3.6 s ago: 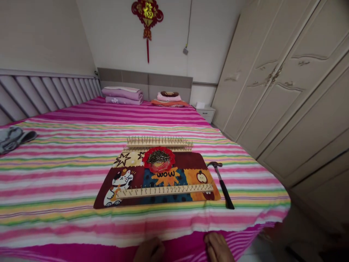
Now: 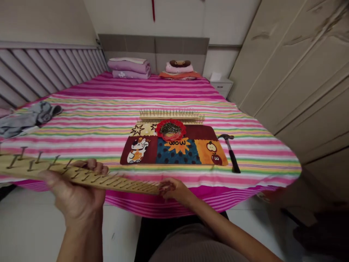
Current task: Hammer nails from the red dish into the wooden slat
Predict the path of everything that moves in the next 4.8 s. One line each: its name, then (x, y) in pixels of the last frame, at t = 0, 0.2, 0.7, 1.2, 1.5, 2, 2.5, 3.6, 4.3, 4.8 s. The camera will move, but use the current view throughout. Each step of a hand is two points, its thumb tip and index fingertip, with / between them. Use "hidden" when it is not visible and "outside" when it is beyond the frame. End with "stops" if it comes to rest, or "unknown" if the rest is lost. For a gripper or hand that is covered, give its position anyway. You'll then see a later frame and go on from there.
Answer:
wooden slat studded with nails: (82, 176) (80, 176) (95, 170) (102, 164) (103, 159) (104, 156) (103, 151) (104, 144) (101, 146) (105, 144)
left hand: (50, 168)/(89, 166) (73, 167)/(98, 169) (94, 158)/(110, 163) (108, 155)/(120, 160) (118, 152)/(126, 158) (122, 149)/(131, 156) (123, 149)/(133, 155) (130, 149)/(137, 154) (125, 149)/(133, 156) (130, 148)/(138, 154)
right hand: (164, 196)/(163, 185) (161, 196)/(156, 190) (164, 190)/(162, 192) (168, 188)/(166, 191) (171, 179)/(172, 184) (163, 183)/(164, 186) (168, 186)/(166, 186) (170, 183)/(167, 184) (167, 178)/(168, 181) (165, 183)/(164, 187)

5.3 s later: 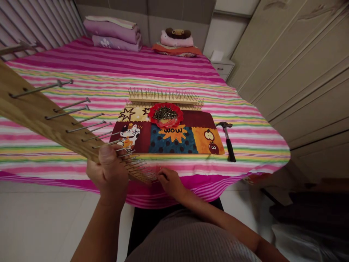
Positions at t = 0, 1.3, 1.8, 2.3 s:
wooden slat studded with nails: (71, 134) (76, 129) (82, 130) hidden
left hand: (106, 144)/(121, 148) (109, 139)/(121, 147) (114, 143)/(127, 148) unknown
right hand: (160, 177)/(158, 181) (167, 173)/(164, 178) (161, 177)/(159, 183) (158, 176)/(156, 181)

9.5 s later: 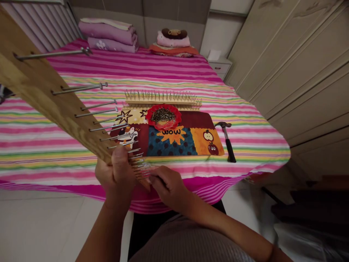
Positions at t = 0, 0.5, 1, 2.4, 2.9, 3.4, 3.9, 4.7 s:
wooden slat studded with nails: hidden (74, 134) hidden (73, 130) (74, 121) (69, 123) (67, 102) (60, 123)
right hand: (152, 177)/(149, 184) (163, 171)/(160, 175) (162, 166)/(160, 174) (169, 162)/(168, 169) (152, 175)/(152, 183) (166, 166)/(165, 173) (154, 164)/(153, 174) (160, 169)/(156, 169)

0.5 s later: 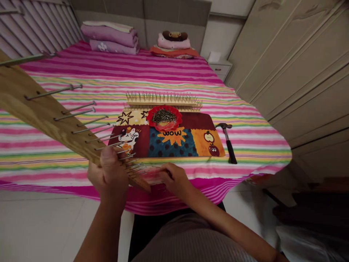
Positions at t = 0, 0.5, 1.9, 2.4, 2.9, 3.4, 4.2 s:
wooden slat studded with nails: (74, 135) hidden (72, 131) (73, 122) (69, 125) (67, 103) (59, 124)
right hand: (162, 172)/(159, 176) (161, 167)/(160, 176) (168, 163)/(168, 170) (152, 176)/(151, 184) (165, 167)/(165, 174) (153, 165)/(152, 175) (159, 170)/(155, 170)

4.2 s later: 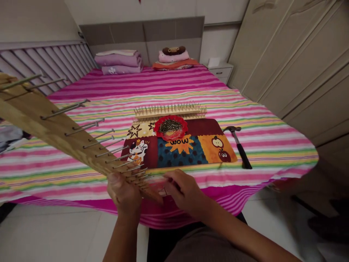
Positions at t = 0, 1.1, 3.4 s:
wooden slat studded with nails: (85, 149) (86, 150) (101, 131)
left hand: (107, 173)/(130, 169) (117, 169)/(135, 167) (127, 172)/(143, 167)
right hand: (168, 183)/(164, 183) (177, 171)/(178, 181) (165, 178)/(161, 180)

